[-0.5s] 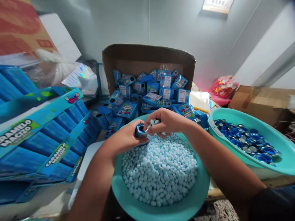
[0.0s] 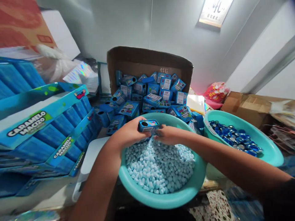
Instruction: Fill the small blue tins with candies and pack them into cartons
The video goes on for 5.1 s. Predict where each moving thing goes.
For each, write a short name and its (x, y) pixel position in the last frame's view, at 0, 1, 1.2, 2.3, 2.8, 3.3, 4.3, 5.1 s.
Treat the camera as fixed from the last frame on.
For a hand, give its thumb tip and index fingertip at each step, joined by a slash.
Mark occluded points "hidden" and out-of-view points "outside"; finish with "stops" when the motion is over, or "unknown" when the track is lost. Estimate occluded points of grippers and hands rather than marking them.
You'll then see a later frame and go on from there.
handful of pale blue candies: hidden hidden hidden (158, 104) (158, 110) (159, 110) (154, 111) (153, 113)
left hand: (151, 135)/(149, 126) (151, 132)/(147, 115) (151, 132)/(146, 116) (148, 132)/(147, 123) (153, 137)/(154, 123) (152, 137)/(156, 119) (153, 138)/(153, 123) (153, 137)/(153, 126)
right hand: (155, 139)/(157, 137) (143, 140)/(142, 151) (143, 139)/(141, 148) (160, 96)/(157, 95) (159, 100)/(157, 100) (160, 99)/(157, 99) (155, 97)/(152, 101) (156, 97)/(153, 105)

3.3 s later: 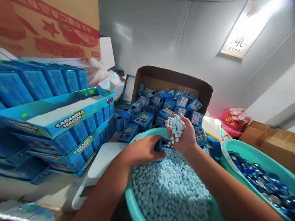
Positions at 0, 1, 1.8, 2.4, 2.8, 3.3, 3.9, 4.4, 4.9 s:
handful of pale blue candies: (176, 127) (173, 128) (172, 130) (172, 130) (171, 131) (169, 136) (169, 132) hidden hidden
left hand: (166, 155)/(172, 137) (166, 156)/(168, 139) (166, 155)/(167, 143) (166, 156)/(166, 145) (166, 156)/(166, 146) (166, 156)/(169, 147) (166, 155)/(166, 148) (166, 156)/(165, 148) (163, 149)/(164, 141)
right hand: (179, 117)/(176, 116) (176, 115)/(172, 118) (178, 115)/(173, 122) (178, 114)/(173, 123) (177, 115)/(173, 125) (174, 118)/(170, 127) (161, 131)/(159, 122) (167, 126)/(168, 129) (167, 134)/(174, 140)

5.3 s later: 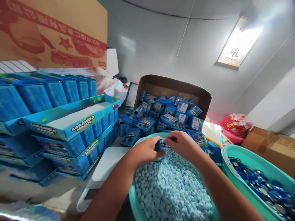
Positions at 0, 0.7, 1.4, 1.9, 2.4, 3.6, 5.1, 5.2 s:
small blue candy tin: (162, 147) (161, 148) (161, 146) (159, 144) (159, 144) (164, 151) (164, 154) (164, 154)
handful of pale blue candies: hidden hidden hidden hidden hidden (178, 138) (171, 139) (170, 139)
right hand: (165, 139)/(169, 145) (162, 139)/(162, 141) (173, 139)/(170, 139) unknown

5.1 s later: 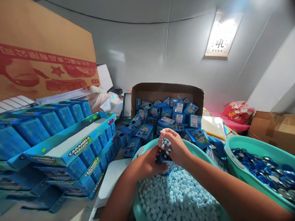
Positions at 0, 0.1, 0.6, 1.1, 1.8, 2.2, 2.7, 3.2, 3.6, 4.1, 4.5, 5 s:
small blue candy tin: (164, 160) (164, 160) (164, 161) (164, 161) (164, 161) (164, 162) (164, 162) (164, 162) (164, 161) (163, 157) (158, 147) (156, 144)
left hand: (166, 168)/(168, 150) (166, 168)/(168, 149) (167, 168)/(167, 148) (166, 168)/(168, 149) (167, 169)/(168, 150) (166, 168)/(169, 149) (166, 166)/(168, 149) (165, 166)/(168, 154) (163, 164)/(167, 151) (163, 160)/(164, 149) (161, 150)/(157, 142) (159, 145)/(155, 137)
right hand: (161, 131)/(163, 135) (161, 131)/(163, 134) (162, 130)/(164, 134) (161, 131)/(163, 135) (165, 131)/(165, 138) (167, 130)/(169, 140) (164, 132)/(167, 143) (163, 133)/(167, 147) (162, 135)/(160, 142) (163, 132)/(159, 140) (161, 134)/(164, 142) (163, 132)/(162, 138)

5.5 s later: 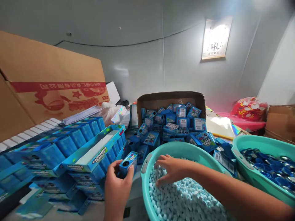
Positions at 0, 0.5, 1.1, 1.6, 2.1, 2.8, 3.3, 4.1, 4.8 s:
small blue candy tin: (128, 165) (129, 173) (129, 173) (129, 173) (128, 172) (145, 149) (151, 145) (127, 171) (128, 179)
left hand: (132, 163)/(122, 160) (103, 211)/(96, 214) (87, 209)/(82, 212) (88, 209)/(84, 212) (130, 176)/(113, 167) (151, 161)/(162, 153) (156, 157)/(166, 150) (133, 174)/(122, 164) (82, 217)/outside
right hand: (159, 188)/(155, 172) (169, 198)/(158, 179) (165, 180)/(163, 177) (165, 174)/(163, 172) (157, 150)/(154, 162) (162, 140)/(157, 153) (164, 137)/(156, 151) unknown

